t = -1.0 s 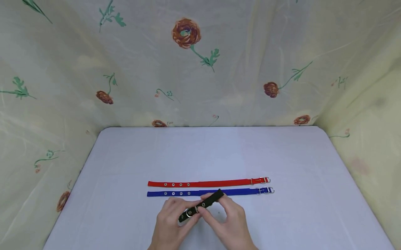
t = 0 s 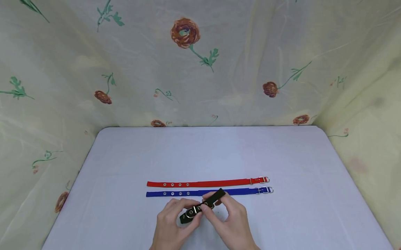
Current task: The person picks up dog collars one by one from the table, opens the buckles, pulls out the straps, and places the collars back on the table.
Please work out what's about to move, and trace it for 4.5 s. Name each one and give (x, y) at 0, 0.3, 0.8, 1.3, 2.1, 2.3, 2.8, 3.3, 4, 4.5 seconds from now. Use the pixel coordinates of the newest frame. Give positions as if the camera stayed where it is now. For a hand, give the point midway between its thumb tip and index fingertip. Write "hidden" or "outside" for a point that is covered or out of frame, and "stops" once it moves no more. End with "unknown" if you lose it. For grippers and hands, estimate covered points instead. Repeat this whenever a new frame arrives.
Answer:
black dog collar: (200, 208) (200, 214) (200, 239) (200, 243) (200, 233) (201, 227) (201, 211) (202, 208) (198, 228) (199, 238)
right hand: (210, 195) (208, 196) (209, 200) (209, 206) (209, 199) (210, 196) (210, 197) (214, 193) (209, 199) (208, 202)

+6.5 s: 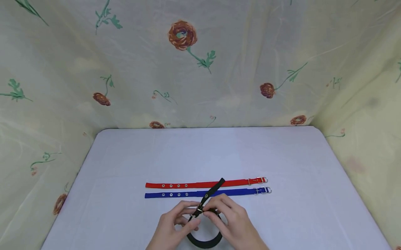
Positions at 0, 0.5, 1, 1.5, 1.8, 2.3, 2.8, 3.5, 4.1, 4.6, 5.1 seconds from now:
black dog collar: (204, 244) (205, 242) (209, 241) (205, 248) (203, 249) (210, 248) (210, 242) (205, 217) (206, 194) (208, 179) (207, 174)
left hand: (208, 204) (205, 204) (204, 207) (206, 205) (207, 204) (204, 204) (197, 201) (171, 184) (163, 182) (166, 174) (168, 168)
right hand: (211, 206) (217, 199) (226, 192) (217, 200) (210, 206) (220, 196) (230, 190) (259, 182) (274, 173) (269, 165) (261, 160)

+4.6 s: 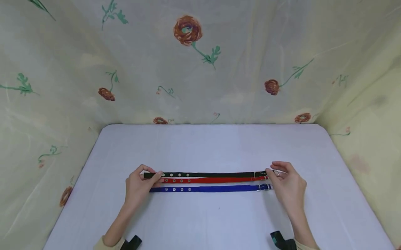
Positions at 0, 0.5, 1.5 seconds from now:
right hand: (273, 163) (265, 158) (261, 161)

